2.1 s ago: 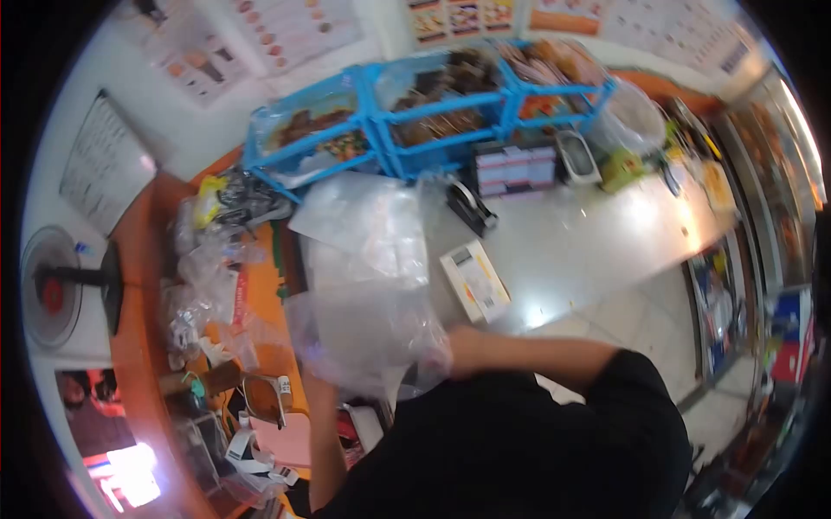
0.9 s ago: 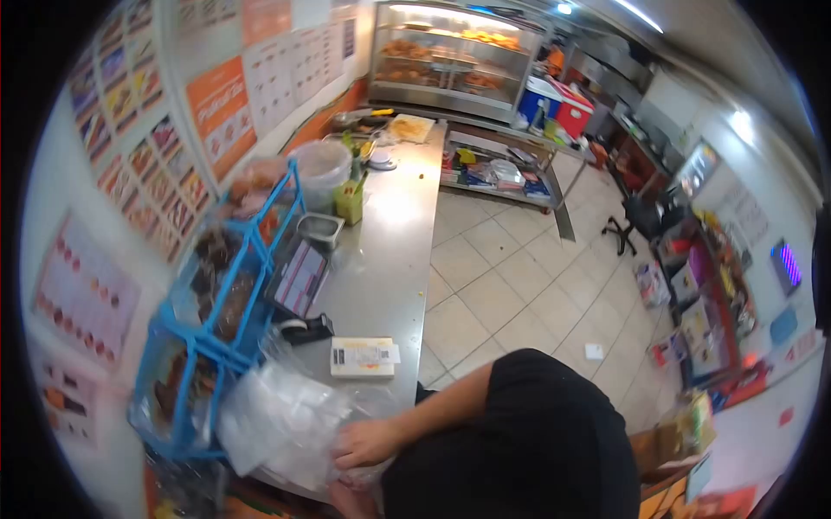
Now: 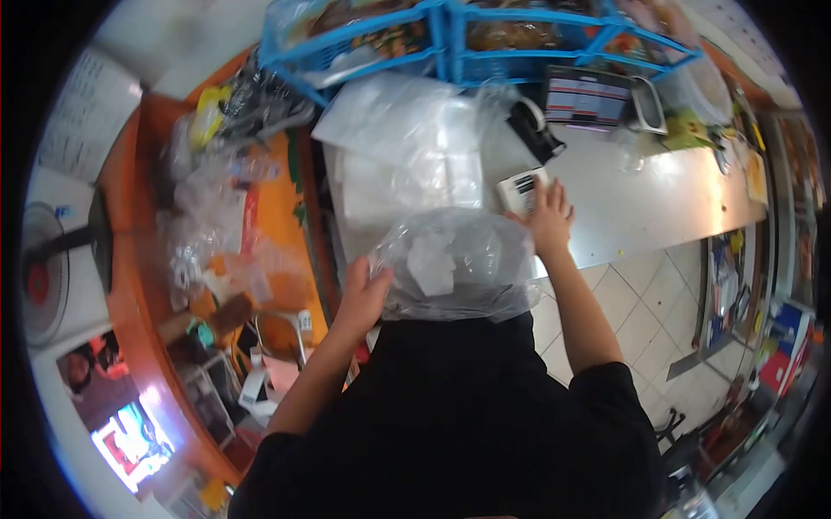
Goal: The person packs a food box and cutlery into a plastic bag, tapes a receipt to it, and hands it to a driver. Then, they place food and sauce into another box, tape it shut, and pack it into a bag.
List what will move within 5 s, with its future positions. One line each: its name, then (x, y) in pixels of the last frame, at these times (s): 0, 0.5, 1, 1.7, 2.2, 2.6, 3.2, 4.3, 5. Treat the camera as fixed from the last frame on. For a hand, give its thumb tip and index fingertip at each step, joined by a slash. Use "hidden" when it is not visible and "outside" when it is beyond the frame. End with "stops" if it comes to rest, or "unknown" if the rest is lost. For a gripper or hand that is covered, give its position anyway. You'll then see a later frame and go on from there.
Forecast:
clear plastic bag: (454, 263) (449, 272) (442, 271) (380, 271) (424, 263) (510, 417) (585, 137) (537, 236) (433, 256)
cream and green food box with label: (525, 193) (547, 177) (437, 252) (384, 258) (434, 257) (481, 234) (591, 182) (528, 242) (419, 258)
left hand: (386, 271)/(378, 268) (385, 253)/(385, 257) (384, 241)/(394, 236) (383, 280)/(388, 270) (448, 271)/(459, 274) (641, 357)/(604, 328) (532, 252)/(501, 255) (522, 250)/(520, 240) (419, 266)/(414, 261)
right hand: (511, 209)/(538, 171) (523, 251)/(561, 154) (443, 282)/(415, 238) (448, 271)/(443, 264) (498, 278)/(470, 210) (463, 408)/(432, 385) (589, 114)/(557, 104) (608, 142)/(600, 137) (628, 90)/(627, 87)

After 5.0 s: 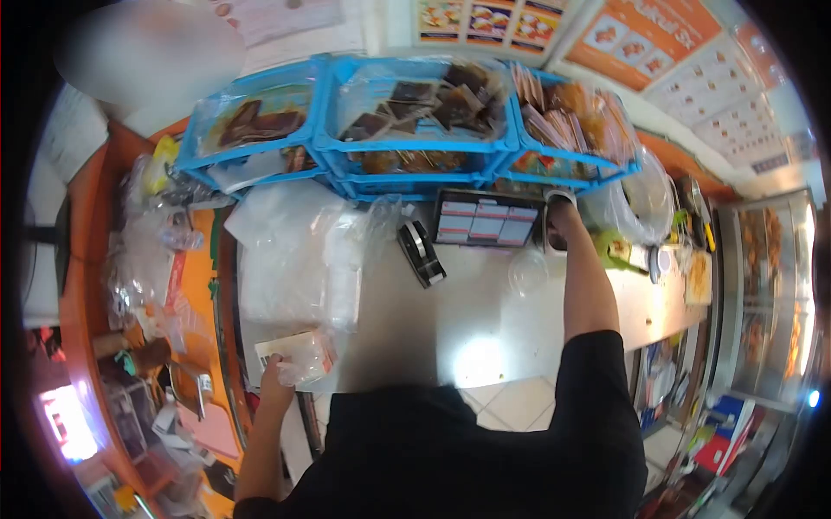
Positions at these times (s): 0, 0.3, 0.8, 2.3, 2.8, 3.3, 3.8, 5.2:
clear plastic bag: (305, 358) (302, 362) (281, 349) (279, 362) (283, 356) (291, 353) (294, 354) (281, 392)
cream and green food box with label: (295, 357) (293, 358) (290, 354) (273, 354) (281, 351) (290, 349) (293, 350) (272, 392)
left hand: (292, 365)/(288, 359) (290, 371)/(287, 361) (285, 354)/(288, 349) (285, 371)/(280, 367) (280, 357)/(275, 341) (279, 354)/(277, 344) (281, 356)/(279, 348) (223, 390)/(222, 388)
right hand: (548, 205)/(550, 200) (565, 203)/(563, 201) (290, 355)/(293, 358) (287, 352)/(297, 355) (286, 359)/(292, 355) (286, 361)/(294, 361) (286, 364)/(292, 361) (265, 391)/(283, 375)

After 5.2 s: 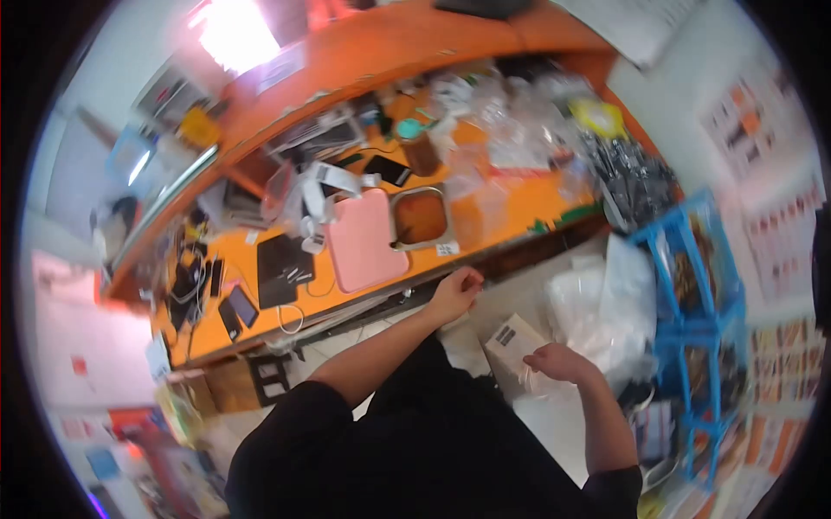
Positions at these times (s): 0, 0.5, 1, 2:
clear plastic bag: (523, 361) (313, 33) (273, 57) hidden
cream and green food box with label: (517, 350) (305, 35) (271, 61) hidden
left hand: (478, 286)/(478, 283) (308, 295)/(314, 292) (271, 261)/(275, 257) (550, 375)/(562, 363)
right hand: (525, 348)/(536, 354) (318, 16)/(337, 17) (292, 47)/(294, 27) (637, 420)/(652, 417)

